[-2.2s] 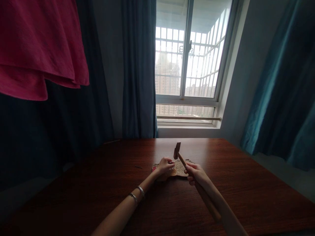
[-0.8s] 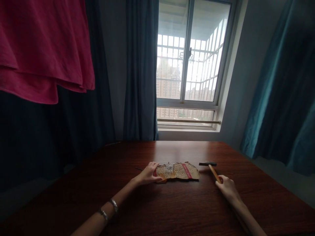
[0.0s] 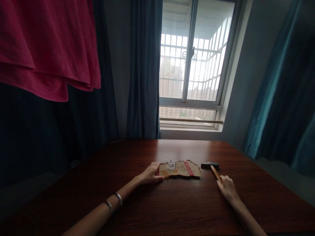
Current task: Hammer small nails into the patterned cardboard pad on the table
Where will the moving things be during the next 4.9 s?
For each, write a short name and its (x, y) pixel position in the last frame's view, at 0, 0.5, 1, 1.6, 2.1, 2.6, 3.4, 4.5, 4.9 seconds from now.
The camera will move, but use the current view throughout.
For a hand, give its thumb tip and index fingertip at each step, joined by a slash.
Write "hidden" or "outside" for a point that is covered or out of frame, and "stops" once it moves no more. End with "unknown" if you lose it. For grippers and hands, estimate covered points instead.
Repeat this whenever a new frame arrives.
small metal nail: hidden hidden hidden hidden hidden (175, 182) (177, 163) stops
left hand: (163, 179)/(163, 164) (147, 165)/(148, 164) (142, 167)/(143, 171) (144, 165)/(144, 169) (168, 181)/(170, 180) (171, 189)/(175, 189) (176, 163)/(175, 158) (179, 164)/(178, 161) (179, 164)/(178, 162)
right hand: (220, 181)/(219, 179) (220, 182)/(220, 177) (211, 194)/(208, 190) (204, 197)/(200, 196) (180, 182)/(177, 184) (177, 182)/(175, 182) (178, 163)/(176, 164) stops

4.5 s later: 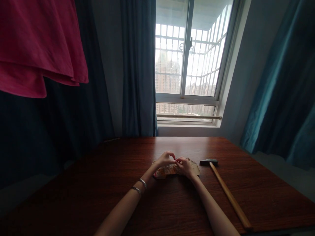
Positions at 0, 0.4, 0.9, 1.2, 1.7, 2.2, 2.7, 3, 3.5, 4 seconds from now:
right hand: (175, 162)/(174, 163) (175, 162)/(174, 163) (176, 162)/(174, 164) (177, 162)/(174, 163) (177, 162)/(174, 163) (177, 162)/(175, 164) (177, 163)/(175, 164) (177, 163)/(175, 164) (202, 163)/(201, 159) (217, 176)/(218, 178)

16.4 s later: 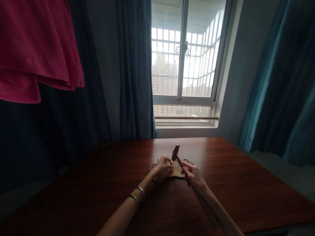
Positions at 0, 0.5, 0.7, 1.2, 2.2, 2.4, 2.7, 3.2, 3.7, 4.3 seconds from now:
wooden-handled hammer: (184, 168) (184, 168) (184, 169) (185, 167) (199, 167) (207, 170) (212, 173) (213, 178) (214, 177) (215, 180)
right hand: (183, 167)/(179, 162) (182, 167)/(179, 162) (183, 166)/(179, 161) (183, 166)/(180, 161) (197, 168)/(196, 163) (207, 171)/(204, 166) (211, 175)/(211, 168) (213, 179)/(211, 174) (215, 180)/(210, 175) (199, 175)/(197, 165)

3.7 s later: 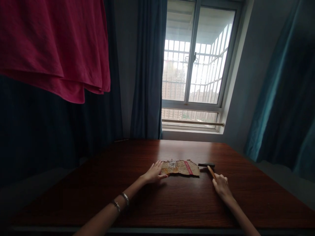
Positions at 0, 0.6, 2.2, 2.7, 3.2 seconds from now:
right hand: (216, 181)/(212, 176) (201, 174)/(200, 165) (183, 168)/(185, 170) (181, 172)/(183, 165) (182, 172)/(182, 166)

